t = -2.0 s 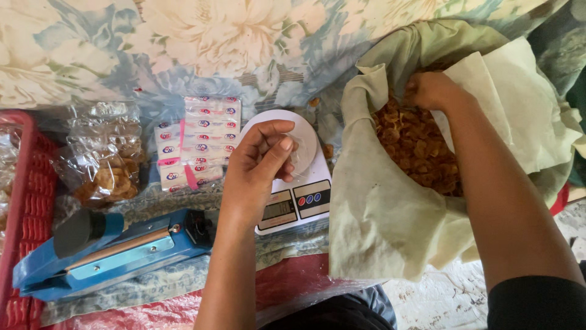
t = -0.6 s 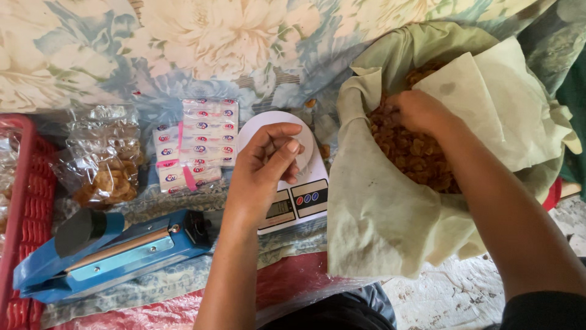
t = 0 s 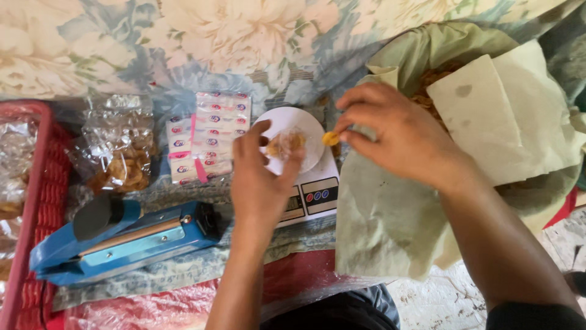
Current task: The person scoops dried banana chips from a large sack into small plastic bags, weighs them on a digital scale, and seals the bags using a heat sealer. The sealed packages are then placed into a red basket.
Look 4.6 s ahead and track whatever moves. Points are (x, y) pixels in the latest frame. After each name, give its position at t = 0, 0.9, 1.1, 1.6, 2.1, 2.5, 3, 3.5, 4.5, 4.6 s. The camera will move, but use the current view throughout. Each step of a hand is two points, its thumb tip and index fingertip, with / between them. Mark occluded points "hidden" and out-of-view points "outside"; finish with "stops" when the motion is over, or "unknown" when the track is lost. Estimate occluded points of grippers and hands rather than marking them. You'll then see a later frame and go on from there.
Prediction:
handful of banana chips: hidden hidden hidden hidden hidden hidden (411, 119) (422, 127) stops
small pinch of banana chips: (331, 138) (290, 143) (294, 144) stops
left hand: (296, 152)/(266, 125) (269, 142)/(261, 126) (277, 144)/(273, 131) (286, 150)/(279, 136) (286, 148)/(274, 130) (349, 170)/(348, 146) (375, 143)/(379, 130) (404, 98)/(434, 98) (402, 99)/(423, 101) (399, 99)/(420, 101)
right hand: (347, 138)/(346, 130) (296, 163)/(308, 155) (300, 159)/(303, 151) (419, 125)/(411, 115) (396, 143)/(380, 113) (392, 143)/(380, 115) (421, 123)/(415, 114) (442, 124)/(426, 100) (441, 125)/(433, 111) (436, 141)/(431, 113)

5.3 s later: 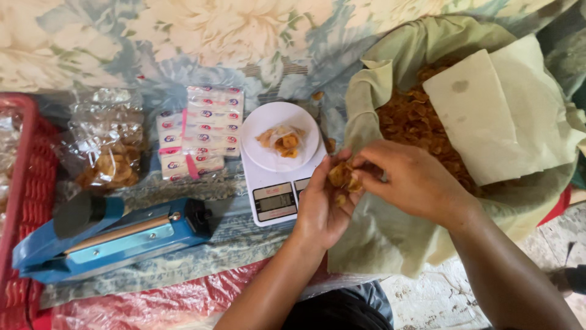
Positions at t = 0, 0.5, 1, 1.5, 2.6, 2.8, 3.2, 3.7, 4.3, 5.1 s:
handful of banana chips: (343, 179) (312, 199) (307, 211) (305, 208) (300, 210) (300, 211) (296, 213) (291, 212) (298, 214) (294, 219)
left hand: (325, 159)/(348, 155) (293, 180)/(314, 174) (288, 192)/(313, 190) (283, 188)/(311, 182) (291, 189)/(306, 186) (291, 192)/(306, 191) (281, 193)/(302, 187) (272, 192)/(299, 183) (280, 193)/(303, 192) (274, 199)/(299, 194)
right hand: (359, 178)/(360, 162) (326, 198)/(320, 188) (291, 162)/(290, 155) (306, 197)/(301, 187) (303, 197)/(298, 190) (306, 162)/(301, 154) (285, 154)/(281, 145) (315, 207)/(305, 195) (294, 200)/(294, 192) (288, 152)/(282, 146)

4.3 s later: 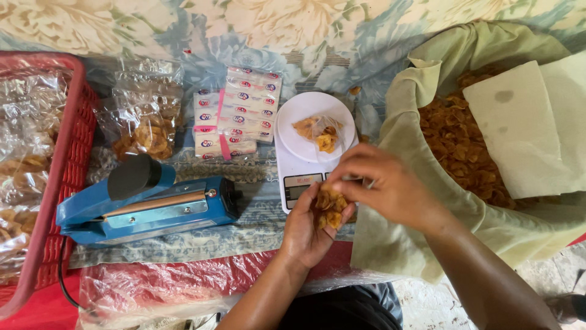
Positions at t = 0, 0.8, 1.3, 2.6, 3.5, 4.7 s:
handful of banana chips: (331, 206) (325, 211) (271, 189) (398, 175) (347, 202) (318, 199)
left hand: (314, 183)/(337, 185) (307, 189)/(332, 186) (245, 172)/(270, 162) (375, 147)/(410, 146) (332, 172)/(355, 173) (294, 176)/(320, 171)
right hand: (336, 192)/(336, 184) (332, 142)/(326, 135) (366, 201)/(363, 190) (448, 143)/(449, 129) (356, 198)/(353, 186) (337, 150)/(331, 139)

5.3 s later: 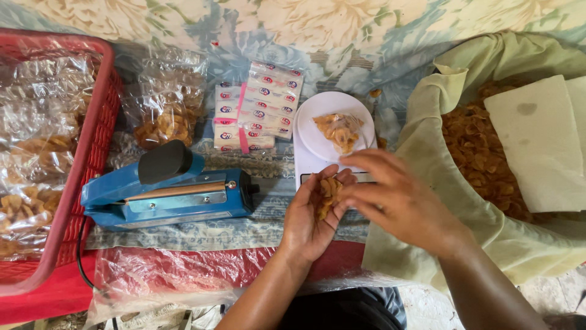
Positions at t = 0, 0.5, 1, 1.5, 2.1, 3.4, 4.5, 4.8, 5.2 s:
small clear plastic bag: (340, 130) (340, 130) (340, 130) (340, 130) (340, 130) (361, 126) (350, 108) (342, 111) (338, 107)
handful of banana chips: (328, 194) (331, 196) (318, 191) (289, 162) (371, 126) hidden hidden hidden hidden
left hand: (311, 176)/(335, 169) (314, 177)/(340, 172) (297, 173)/(322, 164) (260, 145)/(291, 131) (353, 108)/(375, 95) (340, 139)/(332, 111) (322, 101)/(318, 97) (314, 91)/(310, 92) (314, 78)/(305, 82)
right hand: (352, 206)/(345, 194) (355, 154)/(355, 146) (355, 150)/(353, 139) (405, 138)/(401, 127) (514, 155)/(517, 146) (428, 87)/(472, 67) (380, 103)/(376, 83) (378, 112)/(353, 107) (356, 106)/(358, 98)

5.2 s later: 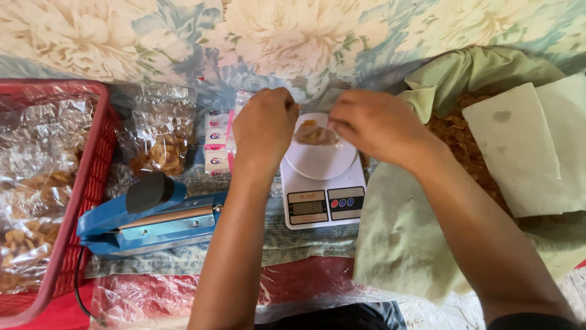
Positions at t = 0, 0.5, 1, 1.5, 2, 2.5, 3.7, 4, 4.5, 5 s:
small clear plastic bag: (317, 131) (326, 132) (320, 139) (310, 147) (310, 162) (311, 163) (306, 173) (305, 173) (319, 161) (282, 201)
left hand: (296, 106)/(289, 109) (318, 151)/(314, 120) (295, 142)/(305, 132) (282, 141)/(294, 127) (276, 143)/(299, 141) (290, 159)/(300, 149) (279, 150)/(301, 145) (275, 146)/(301, 139) (305, 193)/(300, 160) (259, 220)/(272, 174)
right hand: (335, 129)/(337, 122) (354, 100)/(347, 93) (341, 131)/(341, 125) (332, 133)/(326, 131) (344, 128)/(334, 128) (332, 142)/(327, 132) (357, 136)/(336, 128) (340, 154)/(318, 150) (354, 138)/(347, 138) (315, 165)/(310, 171)

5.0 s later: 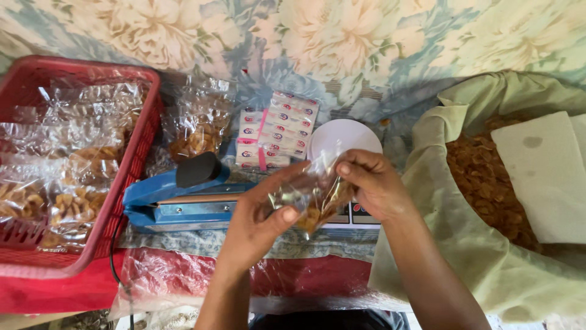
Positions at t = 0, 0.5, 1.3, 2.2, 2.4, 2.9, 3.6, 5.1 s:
small clear plastic bag: (315, 195) (303, 206) (297, 199) (203, 200) (203, 203) (192, 205) (193, 208) (209, 211)
left hand: (294, 210)/(304, 170) (302, 188)/(286, 188) (288, 182)/(284, 185) (194, 207)/(205, 206) (195, 208)/(206, 209) (192, 211)/(200, 210) (166, 214)/(182, 218) (199, 216)/(214, 215)
right hand: (344, 167)/(338, 172) (319, 184)/(308, 182) (317, 183)/(298, 184) (202, 163)/(197, 160) (209, 158)/(207, 152) (220, 212)/(205, 188) (230, 214)/(216, 205) (239, 224)/(228, 217)

